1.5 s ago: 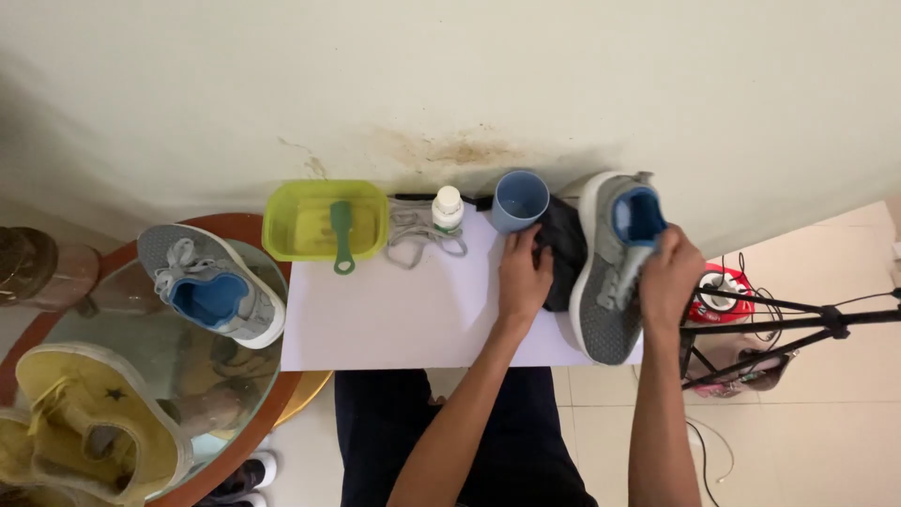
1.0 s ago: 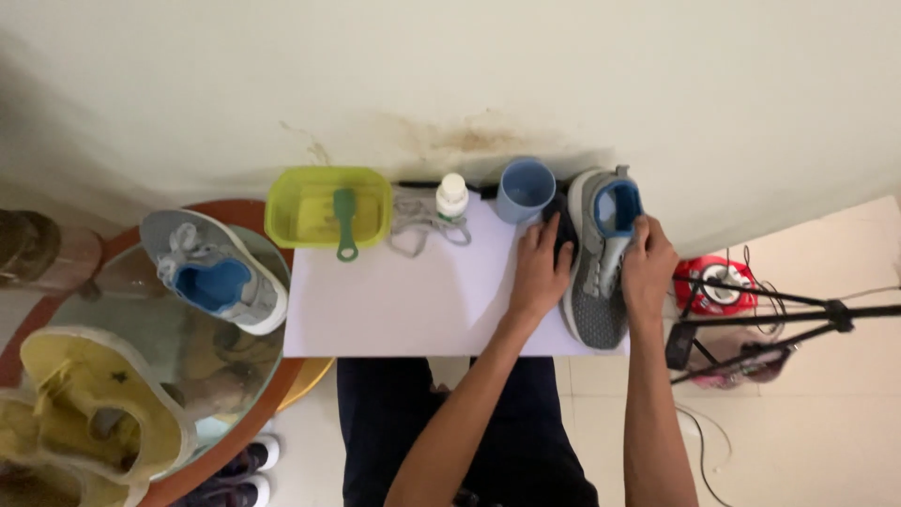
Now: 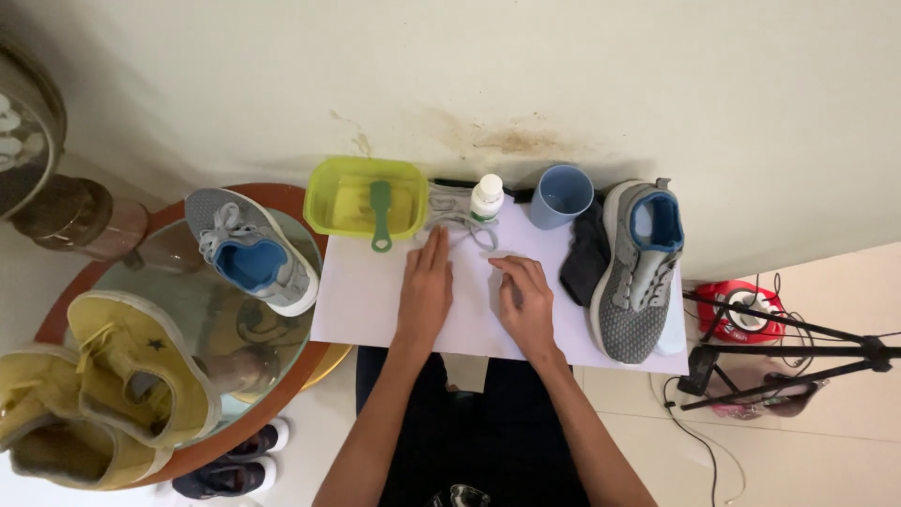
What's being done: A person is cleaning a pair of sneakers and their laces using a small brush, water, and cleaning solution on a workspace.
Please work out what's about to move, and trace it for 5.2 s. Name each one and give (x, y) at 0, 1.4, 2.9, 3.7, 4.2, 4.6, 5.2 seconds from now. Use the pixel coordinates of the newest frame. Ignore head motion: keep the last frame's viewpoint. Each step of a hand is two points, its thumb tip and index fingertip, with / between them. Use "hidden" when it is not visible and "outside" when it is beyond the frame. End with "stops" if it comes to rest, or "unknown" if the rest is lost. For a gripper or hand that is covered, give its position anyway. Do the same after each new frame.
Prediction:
gray shoelace: (458, 218) (474, 244) (505, 276) (486, 288) stops
left hand: (445, 261)/(446, 229) (452, 279)/(449, 260) (446, 257)/(450, 253) (427, 258)/(432, 233) (487, 298)/(486, 294) (452, 271)/(455, 280) (436, 257)/(456, 259)
right hand: (511, 275)/(491, 261) (497, 236)/(493, 227) (522, 231)/(518, 233) (491, 284)/(495, 286) (497, 286)/(495, 291) (503, 282)/(501, 287) (508, 279)/(505, 284)

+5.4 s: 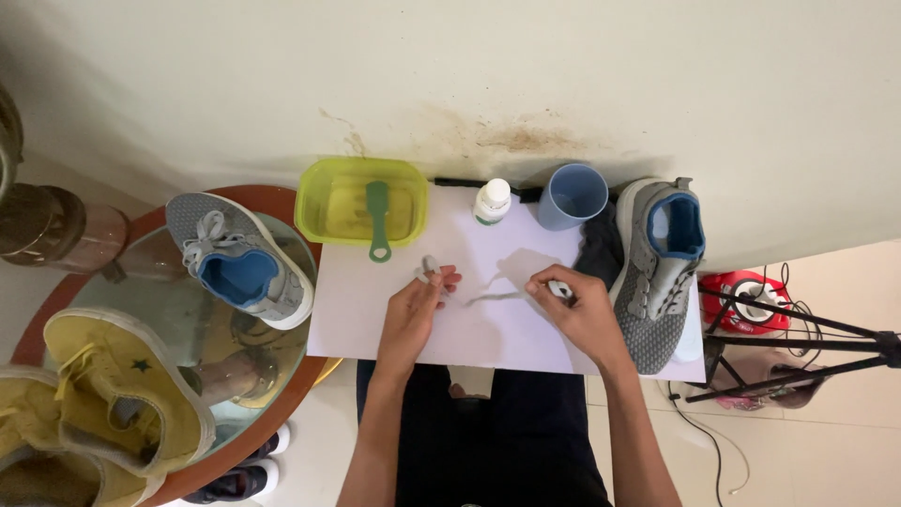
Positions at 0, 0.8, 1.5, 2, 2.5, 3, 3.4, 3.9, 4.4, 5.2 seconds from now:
gray shoelace: (501, 296) (496, 291) (495, 297) (500, 299) (533, 284) (524, 290) (491, 281) (485, 294) (480, 302) (486, 301)
left hand: (438, 272)/(454, 268) (432, 284)/(439, 314) (482, 302)/(487, 282) (476, 300)/(485, 295) (437, 283)/(440, 307) (389, 267)/(401, 282) (390, 264)/(397, 283) (402, 287)/(403, 284) (462, 301)/(461, 301) (473, 294)/(466, 290)
right hand: (528, 288)/(524, 293) (538, 283)/(533, 289) (500, 301)/(496, 304) (524, 284)/(518, 287) (588, 248)/(571, 270) (601, 233)/(589, 250) (527, 278)/(532, 280) (539, 295)/(539, 279) (496, 309)/(497, 307) (498, 299)/(506, 302)

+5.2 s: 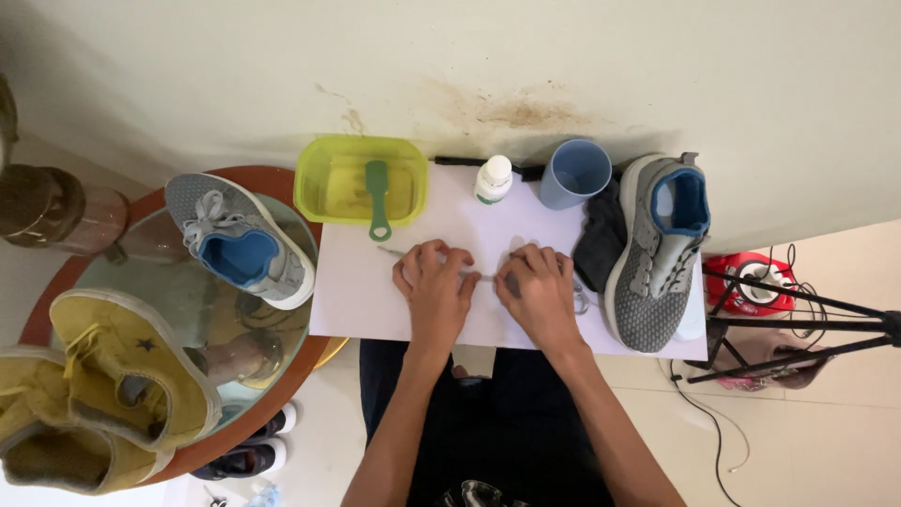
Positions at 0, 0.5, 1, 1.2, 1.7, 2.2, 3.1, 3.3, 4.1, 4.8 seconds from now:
gray shoelace: (487, 279) (491, 289) (486, 292) (488, 291) (494, 291) (524, 320) stops
blue plastic cup: (576, 173) (576, 173) (576, 173) (576, 173) (576, 173) (576, 173) (538, 220) (527, 225) (514, 232) (501, 238)
green brush: (377, 199) (377, 199) (377, 199) (377, 199) (377, 199) (377, 199) (380, 193) (386, 186) (381, 197) (464, 261)
left hand: (474, 273)/(467, 269) (463, 291)/(473, 292) (458, 289)/(458, 289) (467, 297)/(466, 291) (459, 277)/(456, 280) (351, 249)/(344, 245) (376, 214)/(357, 181) (373, 217)/(353, 185) (373, 242)/(358, 229) (432, 301)/(453, 274)
right hand: (500, 279)/(508, 281) (497, 299)/(500, 297) (497, 297)/(502, 295) (498, 293)/(501, 292) (514, 297)/(508, 290) (543, 264)/(540, 248) (505, 237)/(566, 192) (504, 245)/(558, 199) (490, 256)/(545, 205) (488, 259)/(523, 208)

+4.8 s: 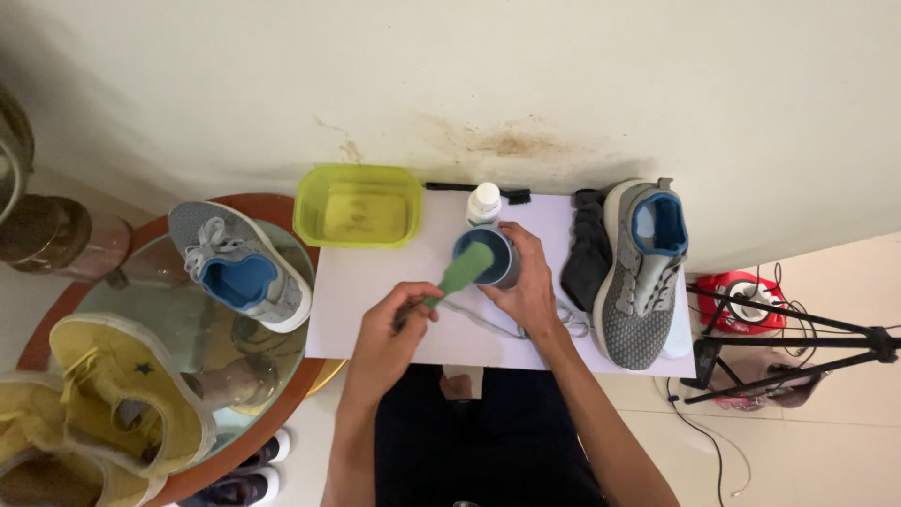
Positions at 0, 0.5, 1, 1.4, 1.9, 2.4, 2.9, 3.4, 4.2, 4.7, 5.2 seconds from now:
blue plastic cup: (487, 258) (478, 266) (474, 268) (475, 266) (472, 267) (471, 267) (471, 269) (472, 267) (488, 259) stops
green brush: (452, 280) (466, 274) (465, 276) (461, 276) (458, 281) (459, 284) (456, 289) (457, 283) (466, 261) stops
left hand: (421, 317)/(440, 292) (450, 283)/(464, 280) (467, 283)/(472, 277) (457, 290)/(459, 274) (453, 294)/(457, 275) (458, 295)/(461, 283) (457, 297)/(459, 283) (454, 289)/(459, 277) (447, 288)/(455, 261) (442, 294)/(451, 268) (443, 294)/(448, 266)
right hand: (475, 278)/(507, 230) (465, 285)/(495, 245) (465, 283)/(493, 246) (465, 283)/(493, 246) (469, 281)/(487, 253) (469, 278)/(486, 251) (467, 280)/(486, 252) (469, 281)/(488, 248) (467, 286)/(509, 231) stops

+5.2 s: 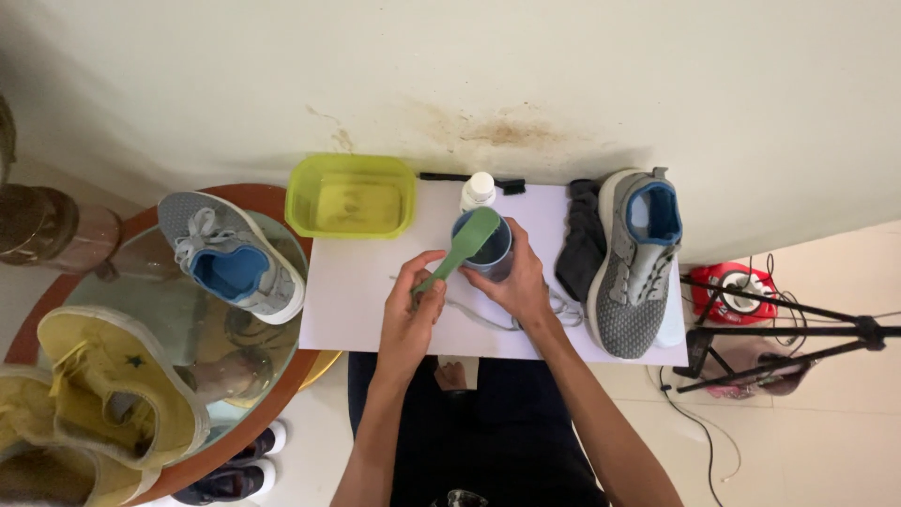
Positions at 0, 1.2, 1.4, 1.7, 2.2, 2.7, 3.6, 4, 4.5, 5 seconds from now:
gray shoelace: (503, 325) (503, 325) (503, 325) (503, 325) (503, 325) (503, 325) (503, 325) (503, 325) (503, 325) (538, 311)
blue plastic cup: (484, 246) (482, 249) (482, 248) (482, 248) (482, 248) (481, 247) (487, 241) (456, 225) (437, 203) (437, 203)
green brush: (460, 248) (466, 257) (464, 259) (456, 253) (463, 253) (462, 254) (454, 248) (405, 286) (413, 299) (425, 320)
left hand: (437, 283)/(442, 255) (448, 287)/(443, 248) (444, 288)/(443, 252) (437, 287)/(432, 249) (445, 283)/(448, 251) (441, 285)/(447, 254) (440, 290)/(443, 270) (397, 314)/(404, 309) (400, 326)/(405, 303) (416, 343)/(415, 319)
right hand: (461, 273)/(503, 220) (465, 276)/(504, 220) (464, 275)/(504, 220) (461, 275)/(502, 222) (461, 274)/(502, 222) (461, 276)/(504, 222) (464, 269)/(504, 213) (450, 260)/(488, 212) (449, 255)/(456, 247) (462, 308)/(464, 308)

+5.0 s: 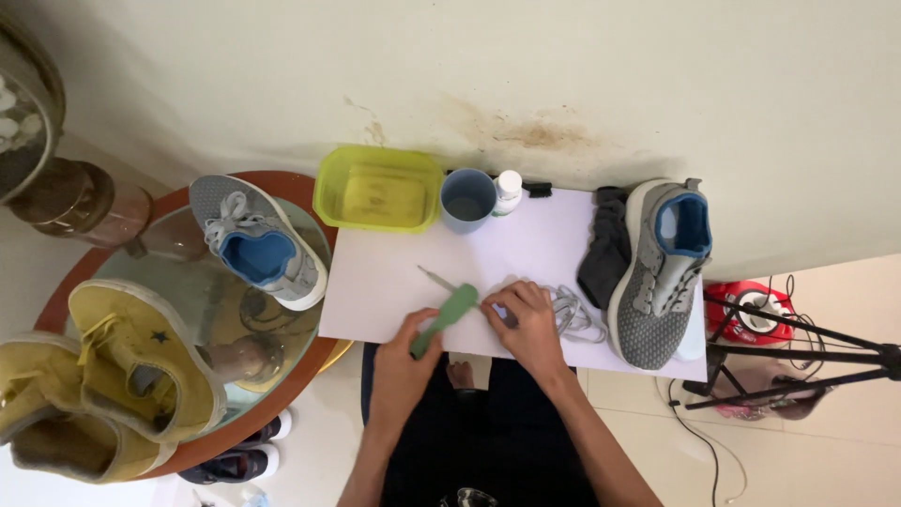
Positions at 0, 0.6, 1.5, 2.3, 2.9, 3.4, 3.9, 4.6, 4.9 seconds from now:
green brush: (448, 315) (405, 292) (449, 312) (430, 298) (439, 306) (443, 302) (408, 288) (450, 310) (443, 302)
left hand: (438, 338)/(438, 314) (401, 316)/(402, 304) (438, 330)/(439, 322) (418, 316)/(422, 305) (423, 326)/(427, 315) (423, 320)/(429, 308) (397, 313)/(403, 302) (434, 322)/(438, 315) (425, 319)/(429, 310)
right hand: (484, 305)/(486, 306) (484, 304)/(486, 305) (484, 305)/(483, 307) (487, 307)/(484, 307) (487, 308)/(483, 307) (485, 309)/(482, 309) (486, 308)/(482, 307) (487, 307)/(488, 283) (487, 305)/(486, 286)

